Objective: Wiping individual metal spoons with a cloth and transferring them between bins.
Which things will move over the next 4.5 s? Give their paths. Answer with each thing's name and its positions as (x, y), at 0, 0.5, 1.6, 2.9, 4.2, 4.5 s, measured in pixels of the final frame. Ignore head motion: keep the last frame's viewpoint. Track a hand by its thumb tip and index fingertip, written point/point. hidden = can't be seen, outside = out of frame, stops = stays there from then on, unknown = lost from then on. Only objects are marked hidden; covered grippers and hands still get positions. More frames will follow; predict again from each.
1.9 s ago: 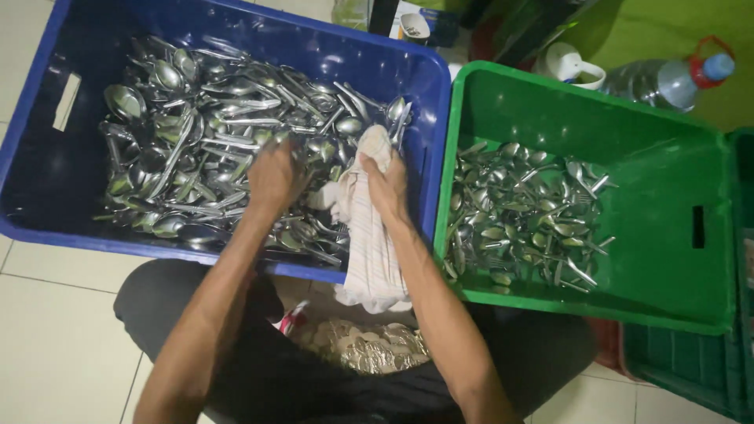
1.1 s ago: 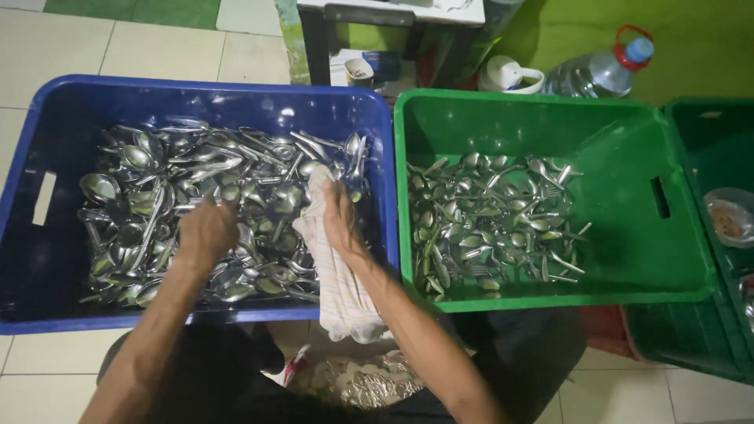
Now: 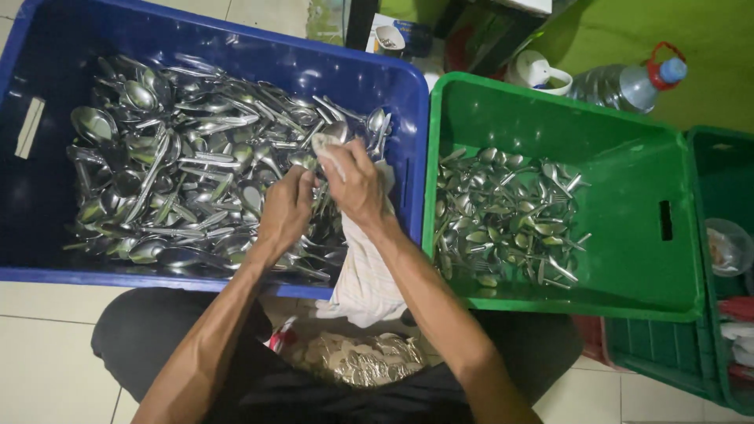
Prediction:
bunch of metal spoons: (319, 159) (329, 169) (329, 170) (313, 173) (309, 186) (293, 206)
left hand: (307, 174)/(316, 187) (317, 181)/(324, 196) (314, 181)/(322, 193) (305, 196)/(309, 182) (304, 149)/(283, 133) (263, 142)/(288, 145)
right hand: (322, 158)/(324, 151) (349, 141)/(354, 136) (352, 144)/(358, 134) (324, 158)/(319, 153) (310, 184)/(309, 187) (321, 178)/(317, 164)

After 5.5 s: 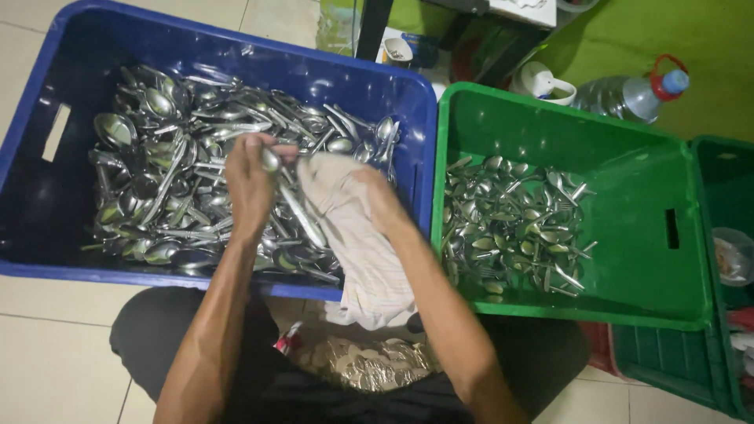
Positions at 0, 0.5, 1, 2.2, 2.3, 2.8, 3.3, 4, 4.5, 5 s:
white striped cloth: (360, 245) (342, 250) (342, 257) (377, 245) (372, 242) (365, 260) (367, 258) (365, 248) (361, 264) (357, 257)
bunch of metal spoons: (291, 198) (296, 175) (299, 175) (307, 145) (317, 145) (322, 175) (326, 167) (335, 180) (306, 223) (324, 216)
left hand: (250, 133)/(275, 137) (271, 139)/(292, 144) (277, 140)/(296, 145) (298, 161)/(319, 165) (304, 167)/(322, 170) (318, 184)/(327, 197) (317, 184)/(325, 188) (330, 196)/(331, 180) (294, 164)/(312, 159) (318, 160)/(325, 139)
right hand: (357, 172)/(352, 167) (315, 182)/(313, 175) (318, 188)/(306, 187) (369, 156)/(381, 135) (354, 144)/(365, 131) (330, 174)/(330, 171) (343, 160)/(334, 152) (348, 156)/(355, 152) (337, 172)/(333, 165) (342, 159)/(320, 185)

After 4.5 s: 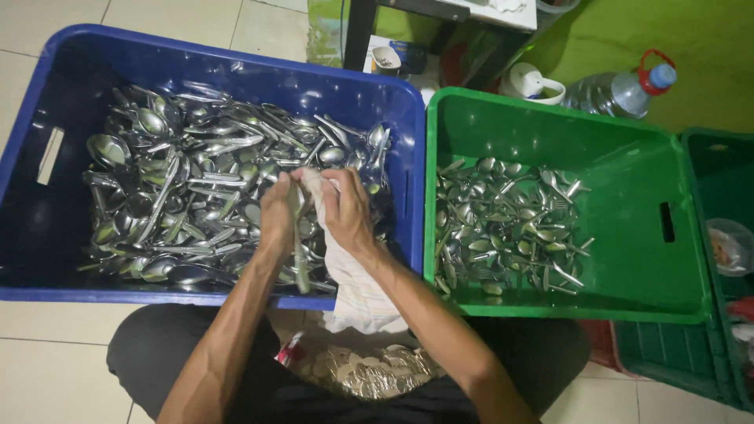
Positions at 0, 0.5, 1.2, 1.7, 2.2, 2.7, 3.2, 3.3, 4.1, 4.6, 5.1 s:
white striped cloth: (355, 271) (350, 265) (342, 283) (355, 271) (357, 262) (356, 282) (380, 238) (393, 245) (413, 247) (449, 166) (377, 256)
bunch of metal spoons: (298, 233) (315, 225) (262, 204) (295, 164) (322, 194) (351, 148) hidden hidden hidden hidden hidden
left hand: (284, 176)/(302, 170) (306, 171)/(313, 150) (221, 148)/(252, 149) (287, 189)/(297, 190) (310, 206)/(313, 204) (343, 181)/(348, 169) (347, 177)/(342, 152) (394, 221)/(394, 211) (381, 223)/(383, 165) (452, 312)/(437, 259) (242, 213)/(246, 200)
right hand: (327, 181)/(323, 175) (331, 168)/(311, 195) (282, 253)/(287, 258) (331, 182)/(330, 176) (343, 174)/(344, 176) (321, 209)/(329, 207) (388, 169)/(383, 156) (414, 176)/(397, 167) (436, 246)/(422, 193) (513, 106)/(466, 73) (331, 181)/(341, 164)

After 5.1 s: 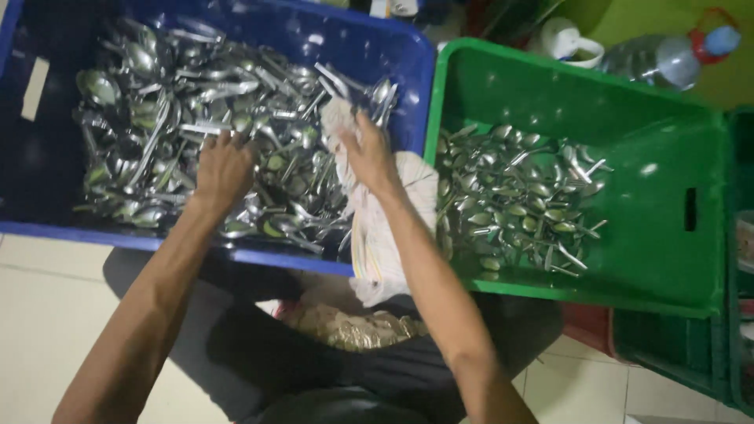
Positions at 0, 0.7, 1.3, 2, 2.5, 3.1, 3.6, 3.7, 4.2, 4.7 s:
bunch of metal spoons: hidden (299, 135) (315, 135) (317, 141) (318, 151) (349, 115) (283, 117) (287, 121) (318, 143) (330, 145)
left hand: (245, 162)/(250, 150) (286, 135)/(283, 148) (294, 134)/(299, 156) (308, 137)/(312, 160) (298, 143)/(292, 160) (379, 187)/(363, 195) (291, 136)/(300, 142) (292, 139)/(303, 153) (315, 152)/(325, 169) (314, 156)/(329, 168)
right hand: (336, 135)/(349, 117) (344, 129)/(345, 119) (333, 128)/(333, 119) (352, 139)/(350, 137) (348, 140)/(353, 136) (368, 117)/(372, 130) (314, 158)/(316, 154) (336, 135)/(337, 132) (325, 140)/(327, 131) (349, 119)/(343, 108)

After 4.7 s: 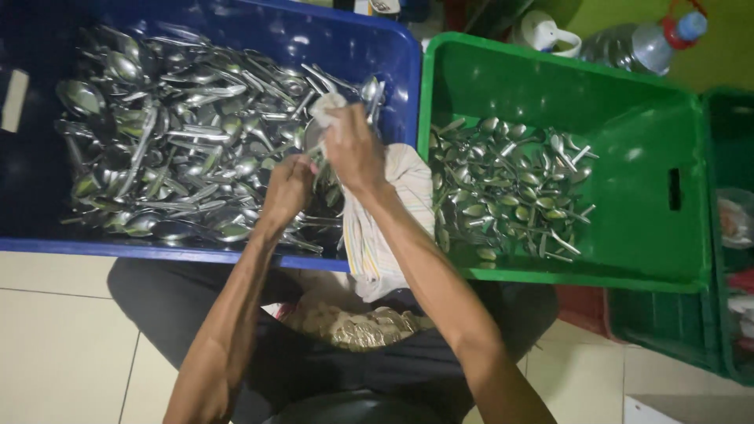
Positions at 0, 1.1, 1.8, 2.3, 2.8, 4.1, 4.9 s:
white striped cloth: (381, 218) (381, 220) (379, 228) (381, 219) (368, 226) (367, 217) (372, 231)
bunch of metal spoons: (318, 151) (310, 143) (314, 172) (290, 161) (295, 173) (312, 179) (286, 164)
left hand: (302, 162)/(318, 175) (311, 153)/(315, 165) (304, 141)/(310, 140) (274, 128)/(301, 126) (262, 127)/(288, 122) (287, 134)/(313, 135) (269, 141)/(290, 157)
right hand: (337, 123)/(330, 113) (314, 147)/(312, 140) (319, 165)/(322, 163) (297, 159)/(298, 156) (299, 140)/(310, 139) (314, 123)/(332, 117) (321, 152)/(325, 138)

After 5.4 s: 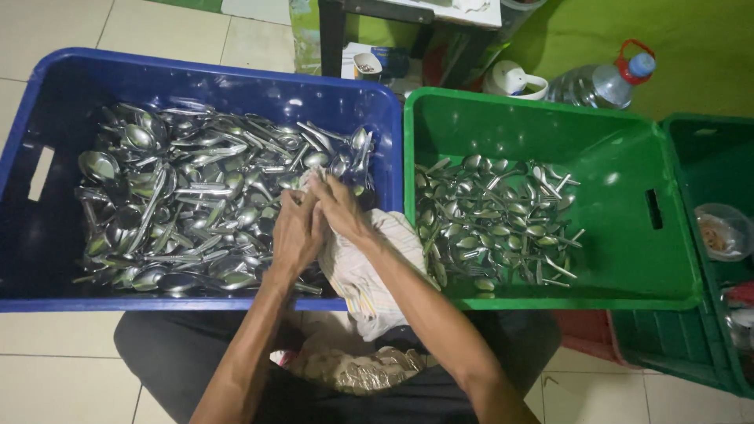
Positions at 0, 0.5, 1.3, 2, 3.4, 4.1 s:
white striped cloth: (368, 265) (367, 265) (369, 265) (370, 272) (353, 258) (353, 269)
bunch of metal spoons: (306, 203) (296, 216) hidden hidden hidden hidden
bunch of metal spoons: hidden hidden hidden hidden (286, 223) (259, 213)
left hand: (319, 205)/(320, 194) (288, 187)/(300, 181) (399, 178)/(391, 144) (290, 178)/(288, 167) (252, 209)/(249, 210) (242, 203)/(242, 203)
right hand: (313, 182)/(311, 188) (310, 203)/(313, 198) (308, 226)/(309, 225) (316, 241)/(313, 235) (303, 194)/(301, 183) (293, 231)/(291, 226)

